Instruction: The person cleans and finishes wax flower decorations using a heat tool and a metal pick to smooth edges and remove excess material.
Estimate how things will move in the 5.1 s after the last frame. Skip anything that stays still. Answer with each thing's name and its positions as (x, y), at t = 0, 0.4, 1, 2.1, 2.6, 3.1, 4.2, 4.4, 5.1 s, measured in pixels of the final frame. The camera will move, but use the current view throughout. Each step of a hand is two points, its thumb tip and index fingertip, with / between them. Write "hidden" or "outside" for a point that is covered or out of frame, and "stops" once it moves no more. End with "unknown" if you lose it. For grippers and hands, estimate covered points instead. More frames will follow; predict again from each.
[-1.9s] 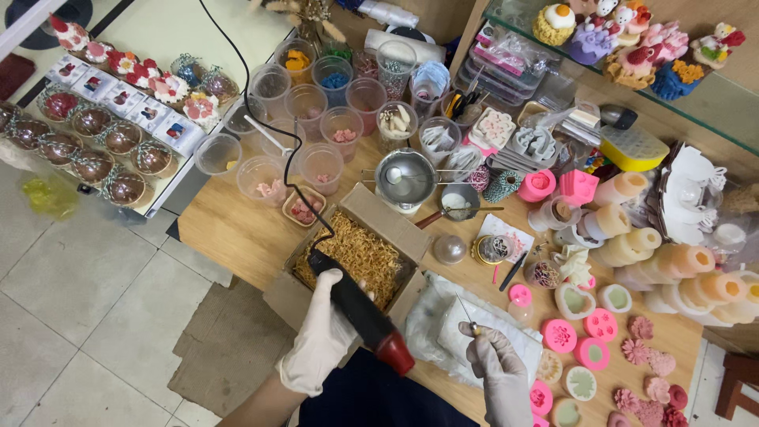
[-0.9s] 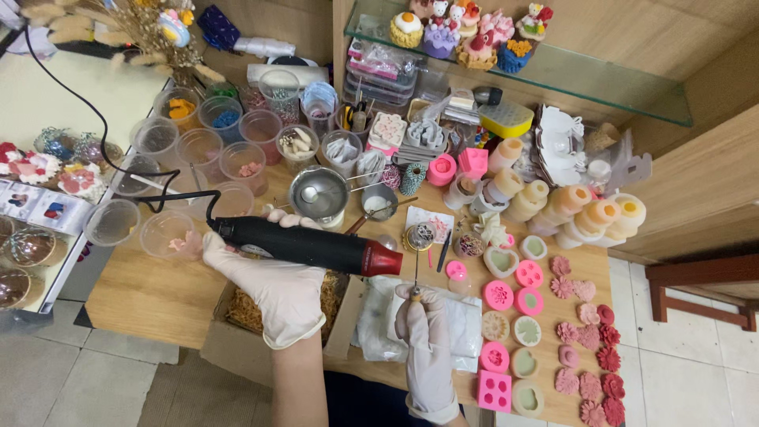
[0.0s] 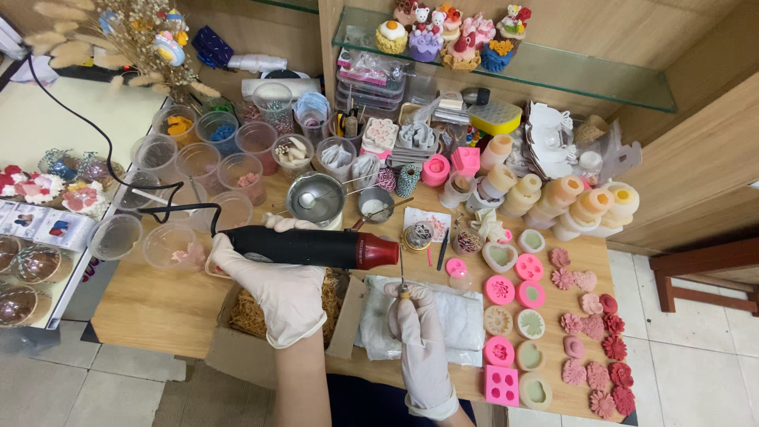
right hand: (403, 305)/(389, 294) (401, 307)/(388, 296) (397, 309)/(386, 300) (409, 311)/(387, 299) (400, 310)/(386, 297) (394, 314)/(391, 301) stops

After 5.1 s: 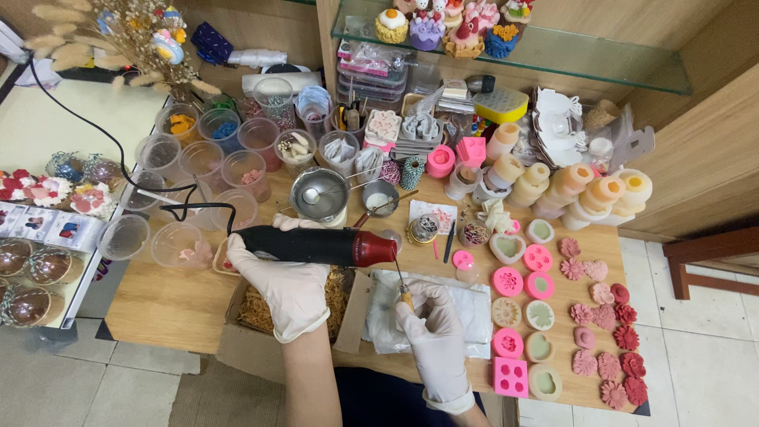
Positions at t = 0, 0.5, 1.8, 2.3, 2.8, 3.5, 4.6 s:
left hand: (232, 230)/(271, 228) (230, 230)/(267, 228) (233, 230)/(270, 227) (233, 226)/(267, 224) (233, 227)/(265, 229) (235, 230)/(270, 232) (257, 230)/(283, 230)
right hand: (399, 310)/(408, 293) (404, 306)/(406, 292) (407, 303)/(392, 294) (402, 305)/(404, 289) (400, 307)/(408, 287) (396, 313)/(409, 291) (413, 318)/(417, 300)

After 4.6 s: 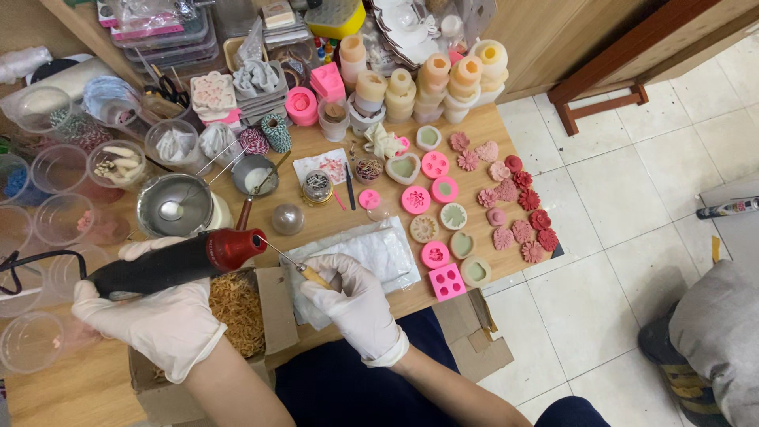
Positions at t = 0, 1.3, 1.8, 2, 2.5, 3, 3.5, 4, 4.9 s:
black and red heat gun: (176, 263) (181, 271) (172, 278) (161, 294) (165, 350) (175, 346) (207, 318) (201, 313) (201, 313)
metal pick with wooden handle: (305, 270) (319, 270) (324, 260) (334, 253) (414, 251) (546, 272) (524, 279) (463, 204) (418, 201)
pink wax daisy flower: (531, 251) (531, 251) (531, 251) (531, 251) (531, 251) (514, 261) (512, 268) (427, 197) (344, 179)
left hand: (72, 281)/(115, 263) (68, 297)/(122, 277) (49, 312)/(113, 281) (33, 323)/(89, 298) (118, 338)/(126, 335) (143, 333)/(143, 334) (168, 302)/(119, 321) (373, 204)/(394, 191) (315, 199)/(332, 189)
right hand: (308, 289)/(308, 267) (324, 285)/(319, 272) (332, 276)/(326, 263) (338, 267)/(331, 259) (391, 255)/(401, 254) (510, 268)/(533, 270) (495, 274)/(517, 281) (410, 219)/(439, 194) (424, 219)/(434, 203)

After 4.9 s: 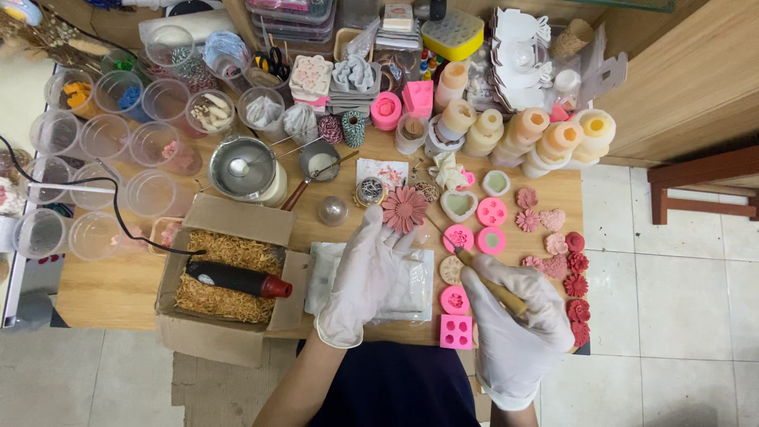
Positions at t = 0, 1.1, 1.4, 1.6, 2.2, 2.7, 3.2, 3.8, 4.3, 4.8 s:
metal pick with wooden handle: (471, 262) (449, 267) (450, 267) (450, 266) (451, 264) (451, 262) (450, 262) (449, 259) (444, 259) (450, 257)
pink wax daisy flower: (404, 209) (411, 215) (412, 215) (413, 216) stops
left hand: (371, 215)/(390, 207) (380, 221)/(397, 212) (382, 221)/(400, 213) (383, 223)/(398, 213) (385, 225)/(399, 214) (386, 225)/(398, 213) (385, 224)/(398, 213) (386, 226)/(399, 214) (389, 221)/(406, 207) (390, 224)/(409, 214)
right hand: (470, 281)/(487, 271) (440, 272)/(451, 270) (439, 269)/(454, 268) (440, 270)/(453, 267) (439, 265)/(455, 264) (439, 261)/(454, 264) (436, 260)/(452, 262) (435, 258)/(450, 258) (430, 257)/(449, 259) (439, 256)/(457, 251)

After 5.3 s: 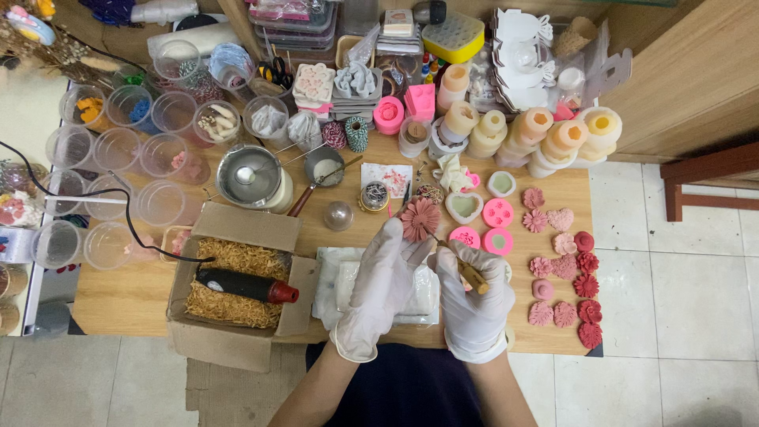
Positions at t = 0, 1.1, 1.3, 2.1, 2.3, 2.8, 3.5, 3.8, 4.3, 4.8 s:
metal pick with wooden handle: (452, 256) (471, 256) (475, 248) (534, 253) (519, 246) (514, 245) (481, 282) (529, 268) (484, 247) (459, 269)
pink wax daisy flower: (419, 219) (435, 236) (435, 241) (401, 246) (396, 246) (401, 241) (387, 244) (331, 234) (322, 259) (345, 259)
left hand: (393, 228)/(411, 219) (386, 225)/(400, 201) (424, 255)/(400, 189) (387, 265)/(410, 210) (358, 253)/(409, 218) (429, 263)/(388, 206) (417, 266)/(378, 208) (359, 255)/(314, 208) (342, 277)/(307, 239) (364, 276)/(336, 239)
right hand: (446, 254)/(457, 252) (453, 254)/(464, 251) (464, 243)/(468, 241) (560, 243)/(552, 244) (554, 237)/(529, 237) (545, 243)/(526, 240) (496, 291)/(496, 280) (554, 270)/(553, 264) (495, 254)/(497, 241) (459, 269)/(464, 265)

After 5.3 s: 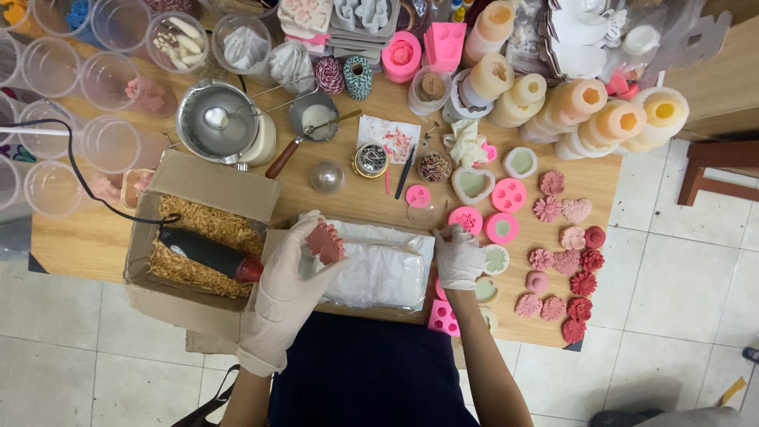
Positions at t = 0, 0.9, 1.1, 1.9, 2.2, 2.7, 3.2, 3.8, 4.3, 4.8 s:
metal pick with wooden handle: (436, 241) hidden hidden hidden hidden hidden hidden (438, 223) stops
pink wax daisy flower: (325, 242) (324, 265) (334, 273) (214, 197) (55, 187) outside (164, 182) (309, 252) (318, 240) (290, 214)
left hand: (345, 262)/(315, 216) (344, 284)/(313, 241) (353, 294)/(324, 252) (240, 225)/(199, 167) (10, 202)/(67, 150) outside/(21, 146) (205, 207)/(129, 150) (331, 276)/(296, 226) (340, 265)/(303, 215) (315, 236)/(273, 194)
right hand: (437, 232)/(446, 236) (411, 216)/(407, 206) (394, 213)/(389, 204) (331, 147)/(335, 141) (145, 92)/(150, 83) (96, 46)/(89, 16) (454, 236)/(460, 225) (475, 201)/(481, 197) (392, 157)/(397, 150) (436, 152)/(442, 146)

